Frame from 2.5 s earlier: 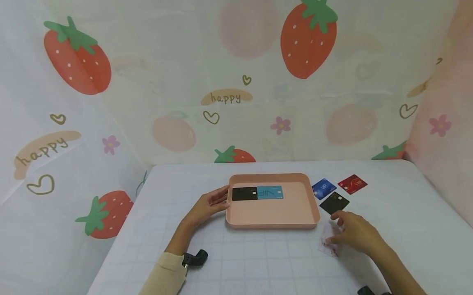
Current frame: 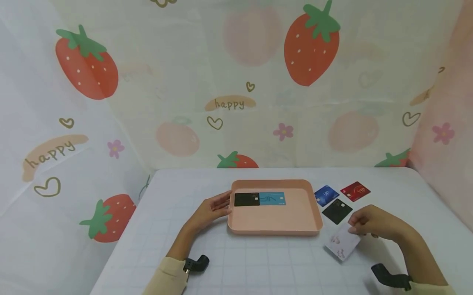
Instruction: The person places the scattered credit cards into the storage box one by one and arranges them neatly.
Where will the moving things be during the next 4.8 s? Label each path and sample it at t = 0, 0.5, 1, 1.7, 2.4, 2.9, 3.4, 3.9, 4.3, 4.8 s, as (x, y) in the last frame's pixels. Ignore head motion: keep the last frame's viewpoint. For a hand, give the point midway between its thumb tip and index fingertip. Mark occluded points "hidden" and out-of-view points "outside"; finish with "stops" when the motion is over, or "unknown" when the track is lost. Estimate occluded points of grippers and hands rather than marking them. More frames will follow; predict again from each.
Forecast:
white floral card: (344, 242) (342, 225) (330, 205) (318, 193) (308, 192) (301, 192) (298, 192) (295, 193) (291, 192) (289, 193)
right hand: (338, 224) (337, 212) (329, 195) (320, 185) (310, 183) (304, 183) (300, 184) (297, 184) (294, 185) (292, 186)

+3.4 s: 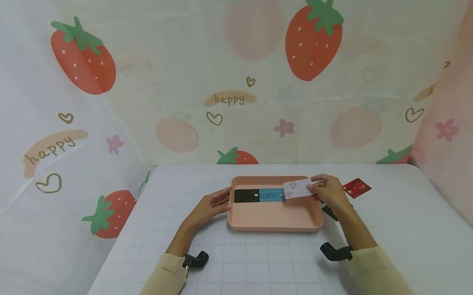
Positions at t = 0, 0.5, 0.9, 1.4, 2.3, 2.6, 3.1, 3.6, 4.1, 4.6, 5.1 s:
white floral card: (298, 188) (295, 190) (291, 189) (289, 190) stops
right hand: (300, 180) (297, 181) (294, 181) (292, 183) stops

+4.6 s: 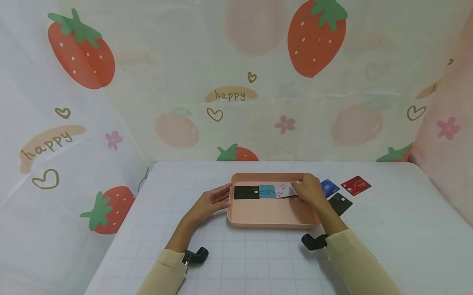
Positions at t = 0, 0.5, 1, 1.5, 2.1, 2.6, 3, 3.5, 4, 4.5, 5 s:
right hand: (288, 179) (290, 179) (290, 177) (289, 177) (298, 178) (310, 179) (322, 183) (330, 194) (330, 198) stops

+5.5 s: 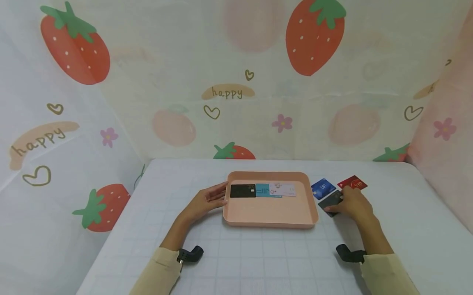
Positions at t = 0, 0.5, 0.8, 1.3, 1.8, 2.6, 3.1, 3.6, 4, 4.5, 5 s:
black card: (331, 202) (333, 204) (335, 204) (338, 202) (340, 189) (316, 188) (298, 192) (286, 198) (278, 203) (268, 204) (257, 206)
right hand: (325, 200) (331, 195) (334, 193) (337, 188) (340, 177) (318, 177) (301, 182) (288, 185) (280, 189) (270, 193) (260, 195)

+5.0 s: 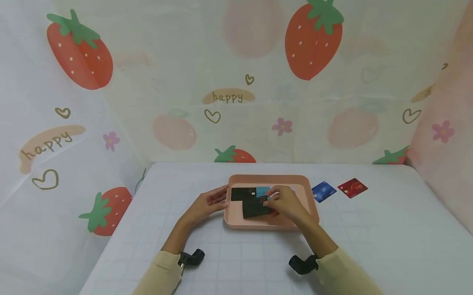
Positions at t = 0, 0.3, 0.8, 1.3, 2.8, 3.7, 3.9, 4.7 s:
black card: (257, 207) (251, 207) (248, 209) (245, 210) stops
right hand: (260, 196) (255, 197) (251, 198) (250, 198) (248, 200) (257, 199) (261, 202) (276, 197)

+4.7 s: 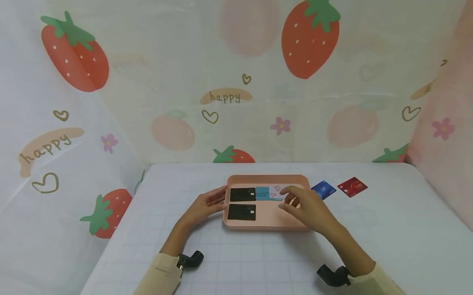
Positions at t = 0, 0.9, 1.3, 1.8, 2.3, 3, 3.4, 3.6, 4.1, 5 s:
dark blue card: (323, 190) (323, 190) (323, 190) (323, 190) (321, 190) (321, 192) (321, 194) (321, 193) (324, 195) (334, 199)
right hand: (274, 197) (309, 179) (314, 178) (314, 183) (314, 188) (313, 188) (313, 189) (312, 189) (317, 192) (334, 189)

